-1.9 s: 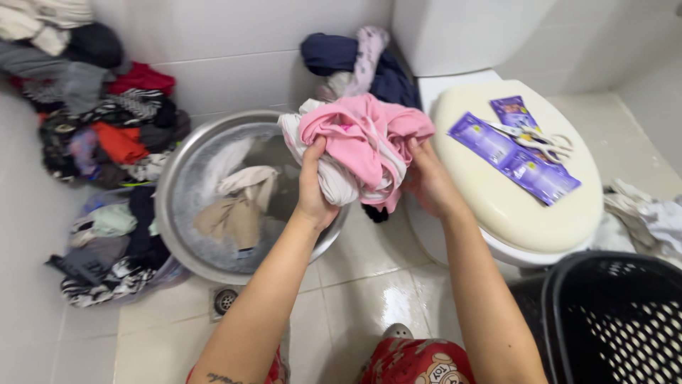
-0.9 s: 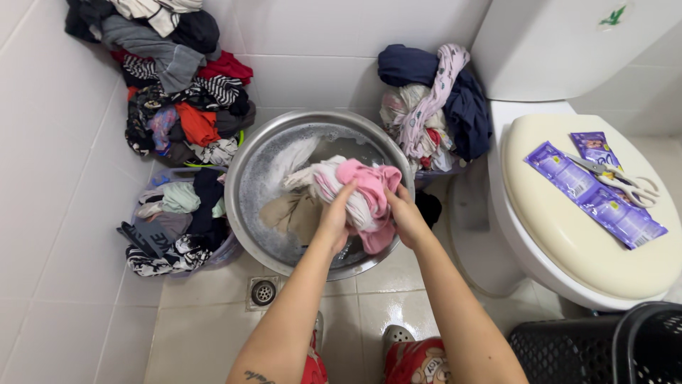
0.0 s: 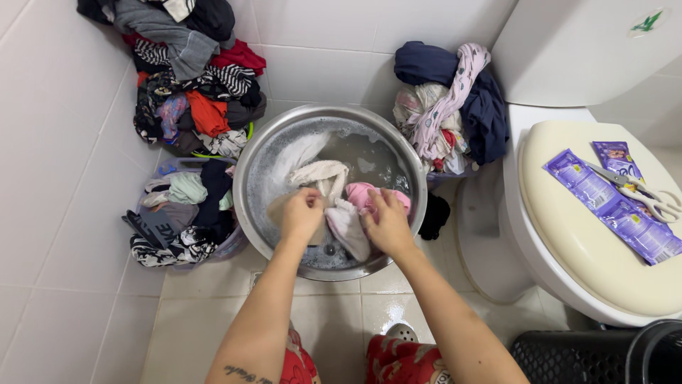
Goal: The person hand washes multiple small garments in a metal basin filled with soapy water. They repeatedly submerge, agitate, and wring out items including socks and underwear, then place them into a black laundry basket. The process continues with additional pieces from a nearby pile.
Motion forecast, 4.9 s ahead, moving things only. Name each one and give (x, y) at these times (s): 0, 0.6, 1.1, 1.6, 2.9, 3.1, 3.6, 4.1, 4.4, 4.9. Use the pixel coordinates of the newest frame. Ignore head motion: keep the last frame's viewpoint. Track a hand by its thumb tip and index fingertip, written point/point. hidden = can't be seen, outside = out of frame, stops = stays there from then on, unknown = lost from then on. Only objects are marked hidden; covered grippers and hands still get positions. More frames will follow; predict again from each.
pink and white clothes bundle: (364, 211) (351, 159) stops
small cream knit garment: (323, 176) (323, 176) (323, 176) (323, 176) (323, 200) (323, 207) (324, 213) (330, 232) (334, 230) (325, 210)
tan and olive Puma boxer briefs: (286, 213) (293, 205) (311, 211) hidden hidden hidden hidden hidden hidden hidden
left hand: (318, 199)/(318, 194) (312, 243)/(308, 208) (324, 255)/(314, 219) (321, 258)/(318, 250) (313, 231)/(309, 206) (309, 232)/(307, 215) (320, 228)/(310, 201) (320, 245)/(321, 233) (331, 224)/(328, 223) (313, 187)/(315, 183)
right hand: (364, 213)/(370, 190) (319, 217)/(314, 200) (327, 231)/(319, 212) (349, 228)/(335, 206) (353, 236)/(352, 232) (357, 235)/(359, 234) (333, 214)/(329, 211) (342, 239)/(337, 233) (336, 244)/(337, 236) (354, 212)/(349, 210)

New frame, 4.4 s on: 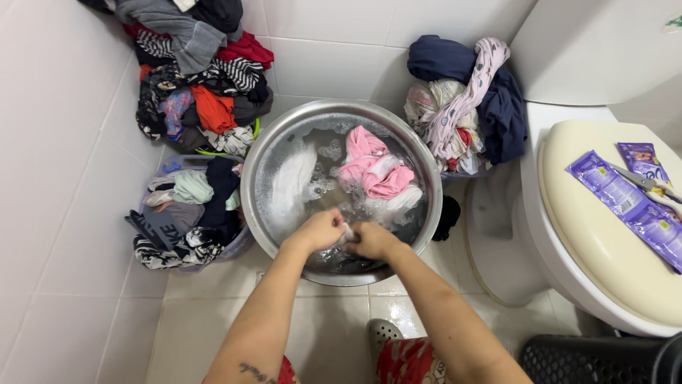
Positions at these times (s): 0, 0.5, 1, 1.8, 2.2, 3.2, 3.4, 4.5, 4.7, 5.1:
small cream knit garment: (345, 231) (337, 219) (342, 220) (355, 213) (346, 228) (341, 217) (344, 208) (330, 224) (339, 219) (350, 176)
left hand: (343, 226)/(339, 225) (328, 190)/(329, 185) (336, 233)/(323, 197) (307, 185)/(310, 185) (322, 237)/(321, 223) (296, 202)/(300, 203) (303, 181)/(310, 181) (315, 214)/(318, 187) (323, 232)/(314, 182) (354, 224)/(337, 172)
right hand: (347, 247)/(349, 238) (368, 215)/(363, 213) (369, 185)/(363, 191) (409, 203)/(394, 187) (368, 234)/(357, 222) (389, 200)/(374, 192) (393, 183)/(375, 170) (333, 218)/(337, 221) (337, 195)/(335, 201) (366, 141)/(355, 140)

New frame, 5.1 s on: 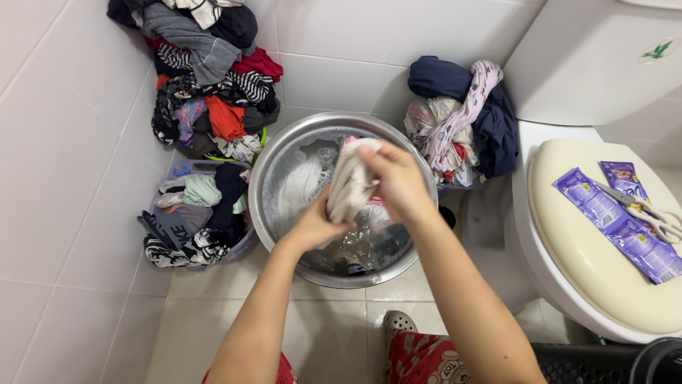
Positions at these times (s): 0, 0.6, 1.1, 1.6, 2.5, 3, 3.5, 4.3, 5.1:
small cream knit garment: (353, 181) (356, 200) (367, 191) (361, 210) (347, 222) (341, 227) (304, 214) (209, 199) (173, 199)
left hand: (354, 229)/(338, 180) (360, 207)/(372, 161) (339, 192)/(345, 153) (373, 162)/(371, 178) (370, 223)/(368, 221) (354, 206)/(350, 221) (266, 202)/(276, 203) (128, 221)/(135, 218) (173, 209)/(176, 208)
right hand: (368, 150)/(357, 149) (371, 191)/(353, 203) (393, 164)/(379, 166) (337, 217)/(366, 221) (323, 270)/(321, 257) (327, 269)/(333, 266) (323, 208)/(316, 195) (203, 195)/(208, 184) (222, 203)/(219, 200)

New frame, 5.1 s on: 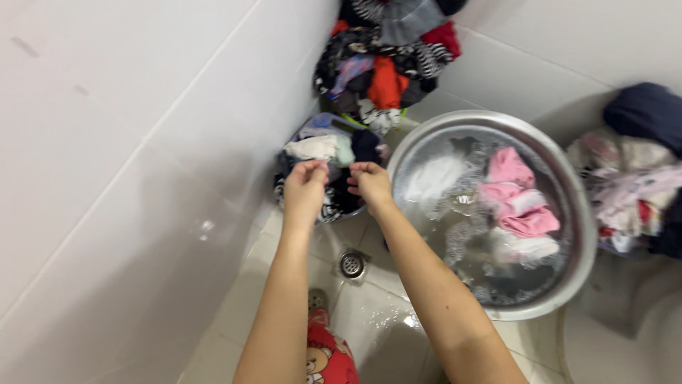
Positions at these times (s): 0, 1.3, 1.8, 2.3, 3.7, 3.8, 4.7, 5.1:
tan and olive Puma boxer briefs: hidden (462, 267) (506, 252) (462, 242) (485, 238) (493, 243) (479, 253) (481, 239)
left hand: (325, 165)/(325, 165) (448, 249)/(451, 229) (476, 277)/(471, 233) (434, 220)/(432, 210) (449, 223)/(448, 194) (447, 222)/(449, 190) (426, 218)/(442, 214) (428, 204)/(433, 182)
right hand: (354, 172)/(351, 168) (472, 236)/(472, 238) (554, 219)/(550, 224) (509, 245)/(518, 232) (541, 240)/(543, 219) (554, 246)/(558, 223) (542, 276)/(546, 247) (545, 283)/(556, 231)

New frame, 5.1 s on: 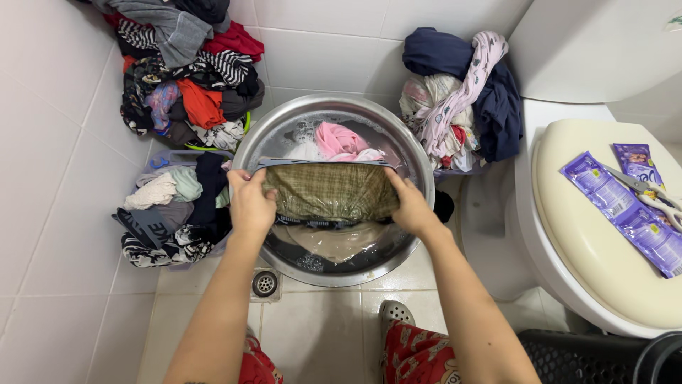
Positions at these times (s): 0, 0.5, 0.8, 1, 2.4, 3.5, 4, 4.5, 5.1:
tan and olive Puma boxer briefs: (330, 201) (326, 197) (330, 200) (332, 209) (327, 205) (334, 168) (316, 221) (315, 224) (321, 237)
left hand: (270, 190)/(264, 169) (246, 188)/(239, 165) (261, 194)/(256, 177) (293, 203)/(289, 194) (280, 217)/(275, 205) (240, 125)/(218, 95) (270, 218)/(260, 191) (293, 219)/(267, 202) (299, 206)/(288, 217)
right hand: (398, 212)/(387, 165) (413, 200)/(393, 167) (409, 205)/(395, 172) (392, 212)/(382, 191) (367, 202)/(373, 191) (444, 135)/(421, 125) (364, 221)/(365, 198) (337, 226)/(361, 215) (335, 224)/(341, 226)

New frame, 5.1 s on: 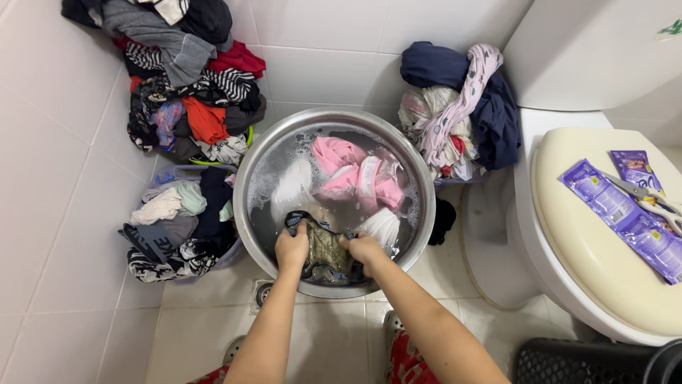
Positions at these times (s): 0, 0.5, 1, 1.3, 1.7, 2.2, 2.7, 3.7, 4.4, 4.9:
tan and olive Puma boxer briefs: (325, 251) (330, 226) (348, 221) (324, 184) (357, 215) (355, 232) (346, 229) (340, 239) (351, 233) (350, 227)
left hand: (303, 220)/(292, 232) (319, 238)/(320, 237) (312, 204)/(332, 201) (294, 142)/(324, 140) (360, 201)/(366, 198) (296, 256)/(313, 253) (325, 242)/(334, 227) (298, 254)/(324, 236) (298, 251)/(297, 239) (348, 260)/(335, 241)
right hand: (339, 238)/(345, 239) (344, 186)/(329, 194) (382, 173)/(361, 196) (369, 198)/(363, 204) (362, 232)/(357, 217) (412, 217)/(399, 194) (376, 233)/(370, 203) (368, 245)/(361, 213) (407, 229)/(401, 188) (374, 248)/(359, 214)

